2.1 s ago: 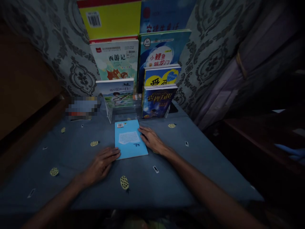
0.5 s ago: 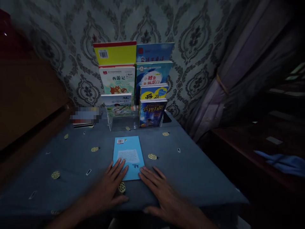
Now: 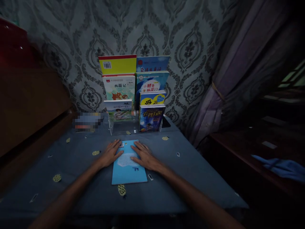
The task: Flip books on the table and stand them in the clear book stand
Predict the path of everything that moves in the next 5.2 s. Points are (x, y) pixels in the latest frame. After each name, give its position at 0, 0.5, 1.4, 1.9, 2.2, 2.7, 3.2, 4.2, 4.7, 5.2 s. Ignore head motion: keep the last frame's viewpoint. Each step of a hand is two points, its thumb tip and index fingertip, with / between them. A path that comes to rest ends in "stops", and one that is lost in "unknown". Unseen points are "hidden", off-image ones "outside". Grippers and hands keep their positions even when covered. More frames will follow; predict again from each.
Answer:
light blue paperback with a girl on the cover: (129, 162) (132, 193) (129, 157) (129, 148) (129, 151) stops
left hand: (123, 151)/(122, 142) (121, 177)/(124, 160) unknown
right hand: (130, 159)/(130, 146) (137, 196)/(132, 168) (142, 161)/(141, 165) (137, 147)/(139, 152) (137, 148)/(138, 148) (137, 149)/(138, 145) (136, 145)/(135, 141) (138, 145)/(136, 141) (143, 142)/(139, 134) (143, 142)/(137, 135)

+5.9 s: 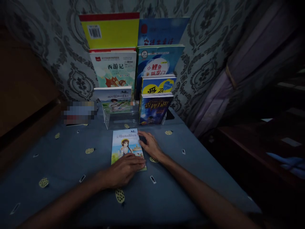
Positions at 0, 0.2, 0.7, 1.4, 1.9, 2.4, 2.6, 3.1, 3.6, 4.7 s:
light blue paperback with a girl on the cover: (128, 149) (128, 149) (128, 149) (128, 149) (128, 149) (128, 149) (128, 149) (128, 149) (125, 150) (114, 150)
left hand: (137, 168)/(148, 168) (129, 155)/(137, 152) (114, 142)/(118, 138) (108, 178)/(119, 172) (117, 155)/(124, 152) (122, 140)/(126, 137) (125, 151)/(130, 148) (131, 158)/(137, 154) (131, 138)/(133, 133) (133, 142)/(131, 139)
right hand: (140, 141)/(137, 132) (140, 141)/(136, 133) (140, 141)/(136, 133) (140, 141)/(136, 134) (140, 141)/(136, 133) (140, 141)/(136, 133) (140, 141)/(136, 133) (140, 141)/(136, 133) (137, 146)/(132, 140) (140, 138)/(133, 133)

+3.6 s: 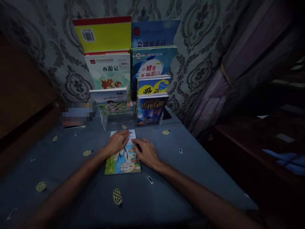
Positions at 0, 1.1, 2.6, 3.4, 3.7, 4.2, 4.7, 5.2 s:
light blue paperback with a girl on the cover: (122, 151) (112, 152) (117, 150) (118, 147) stops
left hand: (128, 139)/(131, 134) (130, 143)/(128, 140) (114, 151)/(115, 143) (128, 165)/(130, 155) (127, 163)/(130, 158) (129, 164)/(130, 158) (124, 180)/(126, 156) (117, 178)/(116, 153)
right hand: (134, 147)/(129, 141) (137, 138)/(131, 134) (128, 141)/(126, 136) (130, 147)/(124, 144) (135, 152)/(128, 149) (133, 161)/(126, 155) (135, 163)/(127, 158) (112, 187)/(112, 159)

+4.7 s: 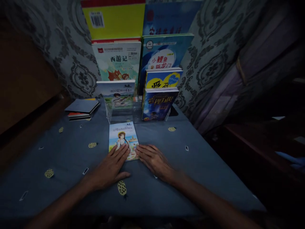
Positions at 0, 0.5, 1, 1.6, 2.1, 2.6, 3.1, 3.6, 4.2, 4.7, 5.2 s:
light blue paperback with a girl on the cover: (123, 141) (123, 141) (123, 141) (123, 141) (123, 141) (121, 143) (121, 143) (121, 135) (120, 124) (113, 88) (118, 96)
left hand: (129, 173)/(131, 150) (122, 171)/(121, 147) (122, 171)/(121, 146) (124, 145)/(122, 133) (120, 135)/(115, 126) (119, 135)/(115, 128) (113, 126)/(112, 128) (106, 112)/(114, 118) (111, 123)/(114, 116) (101, 90)/(99, 82) (104, 94)/(103, 89)
right hand: (140, 158)/(132, 152) (117, 179)/(118, 152) (118, 137)/(118, 129) (124, 132)/(127, 123) (124, 134)/(130, 124) (124, 144)/(130, 132) (125, 145)/(129, 132) (133, 123)/(131, 118) (134, 119)/(131, 120) (131, 86)/(128, 87) (133, 92)/(130, 89)

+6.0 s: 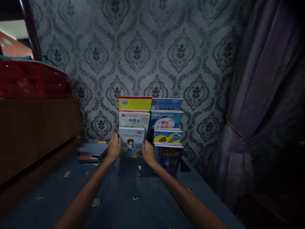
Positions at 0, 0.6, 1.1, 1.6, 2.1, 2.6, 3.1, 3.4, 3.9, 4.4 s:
plain gray-blue notebook: (93, 149) (93, 149) (93, 149) (93, 149) (93, 149) (93, 149) (93, 148) (91, 151) (92, 156) (91, 185)
left hand: (119, 138)/(121, 138) (118, 137)/(121, 138) (118, 136)/(120, 138) (118, 137)/(119, 139) (118, 139)/(118, 141) (111, 147)/(110, 145) (101, 155)/(98, 153) (98, 160)/(95, 158) (90, 170)/(92, 169) (82, 199)/(85, 189)
right hand: (144, 143)/(141, 144) (144, 143)/(141, 144) (143, 143)/(141, 144) (143, 144)/(141, 146) (144, 147)/(141, 147) (144, 152)/(143, 145) (142, 188)/(139, 178) (142, 189)/(138, 181) (142, 189)/(137, 183) (140, 190)/(135, 185)

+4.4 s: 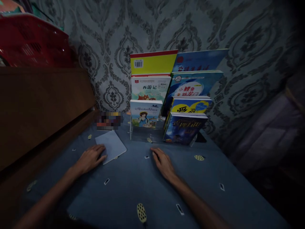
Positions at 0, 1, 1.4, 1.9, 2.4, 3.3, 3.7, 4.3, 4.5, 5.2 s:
plain gray-blue notebook: (110, 146) (137, 169) (149, 171) stops
left hand: (105, 155)/(106, 148) (135, 157)/(135, 146) (141, 151)/(145, 147) (140, 152)/(143, 150) (142, 152)/(143, 150) (156, 156)/(163, 153) (158, 157)/(164, 157) (161, 177)/(170, 180) (163, 188)/(173, 192) (167, 185)/(174, 183)
right hand: (153, 153)/(148, 149) (153, 154)/(147, 150) (150, 157)/(144, 152) (156, 158)/(153, 149) (160, 157)/(156, 151) (166, 154)/(162, 142) (166, 155)/(158, 145) (163, 155)/(157, 147) stops

